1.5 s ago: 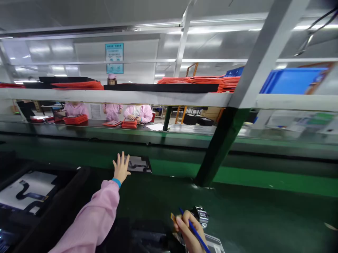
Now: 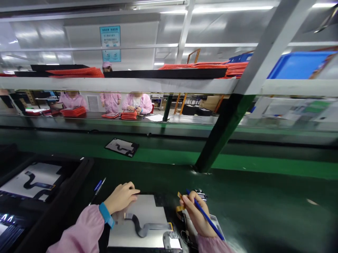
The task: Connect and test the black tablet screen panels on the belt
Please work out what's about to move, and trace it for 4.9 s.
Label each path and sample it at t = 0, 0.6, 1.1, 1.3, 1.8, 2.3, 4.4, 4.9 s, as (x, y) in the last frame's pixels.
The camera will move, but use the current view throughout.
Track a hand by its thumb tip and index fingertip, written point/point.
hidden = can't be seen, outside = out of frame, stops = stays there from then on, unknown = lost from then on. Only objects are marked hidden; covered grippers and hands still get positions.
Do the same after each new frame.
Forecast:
black tablet screen panel: (142, 222) (144, 221) (145, 217) (146, 217) (146, 217) (146, 217) hidden (135, 194)
blue pen: (205, 215) (196, 218) (189, 221) (187, 222) (184, 223) (183, 225) (209, 228) (209, 228)
orange flex cable: (180, 202) (172, 206) (167, 214) (165, 215) (165, 215) hidden (175, 214) (175, 214)
left hand: (136, 193)/(141, 190) (127, 212)/(140, 211) (164, 222)/(158, 203) (161, 213)/(155, 207) (161, 213)/(156, 213) (162, 217)/(157, 217) unknown
right hand: (190, 211)/(196, 207) (175, 208)/(181, 200) (182, 209)/(179, 214) (169, 218)/(181, 222) (163, 209)/(175, 214) (162, 212)/(174, 216) (203, 210)/(202, 217) (202, 211)/(200, 215)

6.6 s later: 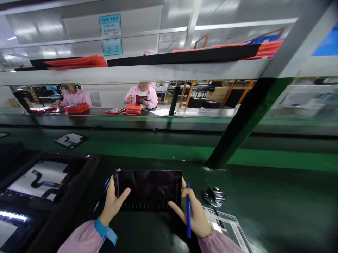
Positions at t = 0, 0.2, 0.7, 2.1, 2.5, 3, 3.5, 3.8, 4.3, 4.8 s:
black tablet screen panel: (148, 190) (155, 200) (160, 199) (149, 192) (154, 194) (157, 199) (158, 201) (153, 197) (151, 193) (149, 193)
blue pen: (189, 210) (202, 214) (210, 212) (202, 191) (203, 200) (211, 210) (215, 214) (192, 209) (177, 211) (192, 211)
clear protective film: hidden hidden hidden (150, 191) (156, 178) (162, 159) (161, 187) (153, 195) (151, 192) (149, 193)
left hand: (127, 185)/(118, 169) (118, 178)/(118, 169) (129, 198)/(133, 199) (122, 188)/(127, 190) (119, 180)/(133, 185) (122, 186)/(132, 185) (121, 185)/(133, 187) (122, 185)/(133, 188) (119, 185)/(130, 186) (114, 183)/(126, 183)
right hand: (171, 200)/(182, 200) (184, 193)/(193, 199) (191, 191)/(200, 198) (217, 215)/(208, 218) (194, 188)/(190, 184) (195, 186)/(207, 197) (199, 189)/(210, 196) (178, 187)/(188, 196) (173, 197)/(171, 205) (178, 192)/(188, 198)

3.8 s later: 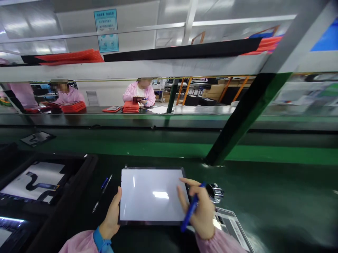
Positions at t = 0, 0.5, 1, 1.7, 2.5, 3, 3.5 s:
black tablet screen panel: (153, 195) (151, 192) (148, 192) (150, 192) (145, 194) (146, 201) hidden
blue pen: (192, 207) (177, 209) (193, 209) (205, 209) (234, 224) (232, 228) (246, 237)
clear protective film: (153, 194) (151, 191) (148, 192) (150, 192) (145, 194) (146, 201) hidden
left hand: (121, 185)/(132, 187) (118, 185)/(129, 185) (113, 183)/(125, 183) (113, 182)/(126, 181) (115, 185)/(118, 183) (121, 198)/(118, 191) unknown
right hand: (178, 185)/(188, 194) (173, 195)/(171, 203) (178, 190)/(188, 196) (184, 195)/(194, 195) (212, 201)/(223, 210) (218, 209)/(224, 217) (223, 208)/(232, 219)

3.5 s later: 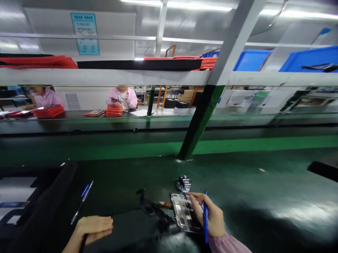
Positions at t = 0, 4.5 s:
blue pen: (205, 217) (30, 222)
right hand: (190, 196)/(196, 204) (11, 220)/(10, 219)

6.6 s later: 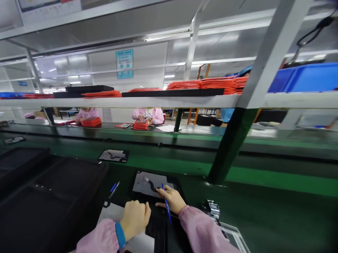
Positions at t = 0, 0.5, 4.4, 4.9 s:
black tablet screen panel: (132, 231) (155, 218) stops
blue pen: (166, 203) (170, 200) (224, 218) (223, 218)
left hand: (147, 204)/(143, 216) (126, 199)/(126, 191) unknown
right hand: (158, 201)/(156, 192) (158, 198)/(167, 197) (210, 207)/(211, 193) (208, 211)/(209, 194)

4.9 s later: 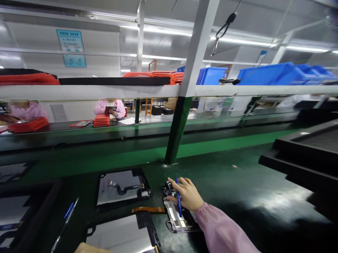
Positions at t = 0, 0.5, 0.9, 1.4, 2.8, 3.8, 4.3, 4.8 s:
black tablet screen panel: (121, 237) (121, 237) (121, 237) (121, 246) (126, 247) (124, 229) (124, 220) (122, 200)
blue pen: (178, 197) (179, 196) (148, 213) (156, 219) (158, 228) (185, 215) stops
orange flex cable: (148, 209) (148, 209) (137, 211) (142, 219) hidden (157, 212) stops
right hand: (168, 196)/(167, 180) (170, 196)/(167, 180) (138, 206)/(144, 207) (139, 213)/(150, 214) (139, 220)/(149, 223) (178, 204)/(180, 208) (179, 206)/(179, 206) (177, 207)/(179, 208)

